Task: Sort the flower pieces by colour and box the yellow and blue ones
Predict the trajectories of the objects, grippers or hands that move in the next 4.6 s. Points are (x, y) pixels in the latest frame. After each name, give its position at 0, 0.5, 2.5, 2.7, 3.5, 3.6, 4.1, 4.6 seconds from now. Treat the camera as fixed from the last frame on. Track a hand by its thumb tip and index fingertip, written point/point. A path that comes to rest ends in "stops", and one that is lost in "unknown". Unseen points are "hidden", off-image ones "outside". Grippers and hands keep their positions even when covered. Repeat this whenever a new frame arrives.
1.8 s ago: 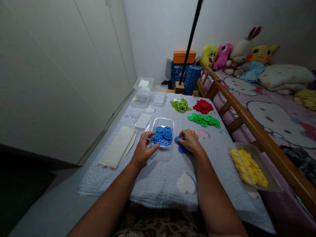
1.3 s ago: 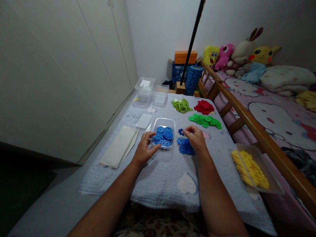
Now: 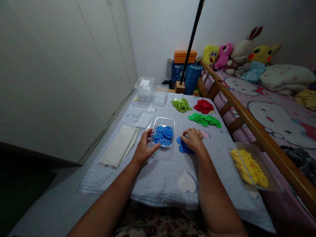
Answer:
blue flower piece: hidden hidden (184, 141) (183, 141) (171, 132) (167, 135) (166, 135) hidden
right hand: (181, 136)/(182, 136) (180, 136)/(181, 137) (187, 141)/(187, 140) (185, 139)/(186, 140) (174, 132)/(174, 131) (171, 133)/(170, 132) (169, 135)/(166, 133) (190, 137)/(192, 138)

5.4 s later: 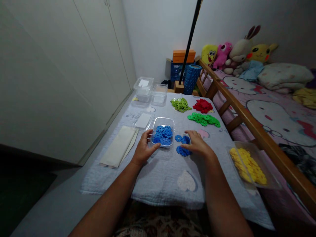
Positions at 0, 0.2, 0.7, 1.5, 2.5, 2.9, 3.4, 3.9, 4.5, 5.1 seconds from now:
bunch of blue flower pieces: (184, 145) (181, 145) (178, 138) (183, 137) stops
blue flower piece: hidden hidden hidden (187, 136) (180, 132) (162, 135) hidden hidden hidden hidden
blue flower piece: hidden hidden hidden hidden hidden hidden hidden (184, 132) (176, 125) (168, 135)
right hand: (182, 145)/(183, 133) (177, 154)/(180, 136) (176, 140)/(177, 134) (185, 139)/(184, 135) (183, 131)/(182, 132) (165, 133)/(164, 134) (182, 127)/(180, 125) (183, 133)/(184, 131) (180, 127)/(180, 128) (172, 132)/(171, 131)

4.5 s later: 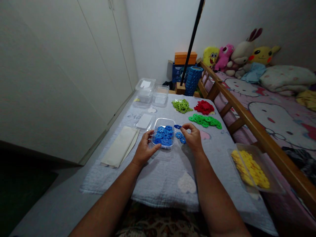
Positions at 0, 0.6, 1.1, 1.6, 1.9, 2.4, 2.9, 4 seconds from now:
blue flower piece: (178, 126) (169, 136) hidden hidden hidden hidden hidden hidden
blue flower piece: hidden hidden (179, 135) (178, 135) (180, 128) (168, 129) hidden hidden
right hand: (181, 128)/(182, 129) (173, 133)/(172, 132) (185, 131)/(185, 128) (180, 135)/(181, 134) (184, 128)/(183, 129) (171, 132)/(170, 131) (175, 130)/(173, 129) (190, 132)/(190, 133)

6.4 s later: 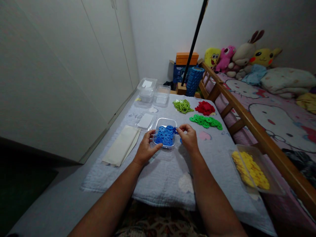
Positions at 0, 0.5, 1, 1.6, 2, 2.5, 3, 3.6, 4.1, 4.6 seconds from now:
blue flower piece: (175, 130) (168, 130) hidden hidden hidden hidden hidden hidden hidden hidden
blue flower piece: (184, 140) (184, 140) (184, 140) (184, 138) (170, 128) (167, 131) hidden hidden hidden hidden
blue flower piece: (192, 146) (192, 146) (192, 146) (192, 146) (192, 146) (192, 146) (192, 146) (182, 132) (167, 130) hidden
right hand: (178, 128)/(179, 130) (170, 130)/(170, 130) (186, 134)/(186, 132) (185, 137)/(187, 138) (175, 128)/(174, 128) (170, 131)/(168, 131) (191, 141)/(192, 138) (184, 133)/(185, 133) (168, 129)/(166, 130) (177, 127)/(174, 126)

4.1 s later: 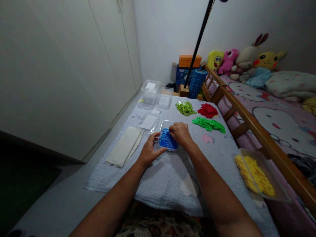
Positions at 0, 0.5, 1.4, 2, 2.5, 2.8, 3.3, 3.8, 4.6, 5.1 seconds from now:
clear lid with white label: (149, 122) (149, 122) (149, 122) (152, 122) (166, 121) (176, 129) (178, 138) (174, 132) (172, 134) (172, 134)
left hand: (166, 148)/(160, 134) (166, 148)/(160, 133) (156, 130)/(147, 118) (155, 129)/(145, 116) (157, 132)/(161, 121) (161, 131)/(175, 131) (170, 132)/(175, 134) (164, 134)/(163, 131) (160, 135)/(160, 133) (161, 135)/(161, 134)
right hand: (170, 131)/(169, 132) (180, 130)/(177, 129) (187, 136)/(185, 135) (187, 136)/(185, 136) (189, 132)/(187, 132) (187, 132)/(185, 126) (184, 132)/(187, 127) (181, 135)/(183, 128) (180, 136)/(182, 130) (180, 136)/(180, 131)

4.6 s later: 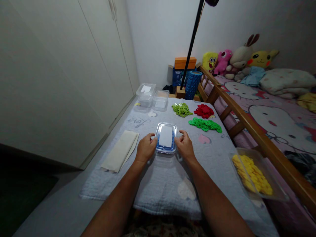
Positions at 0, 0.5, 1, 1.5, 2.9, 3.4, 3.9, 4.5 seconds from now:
left hand: (156, 138)/(156, 135) (157, 138)/(157, 137) (157, 138)/(157, 137) (157, 138)/(157, 136) (157, 139)/(157, 137) (158, 138)/(158, 137) (162, 143)/(156, 137) (162, 143)/(157, 138)
right hand: (176, 138)/(178, 131) (176, 138)/(176, 132) (173, 142)/(176, 135) (173, 142)/(176, 136) (172, 142)/(176, 136) (171, 145)/(177, 137) stops

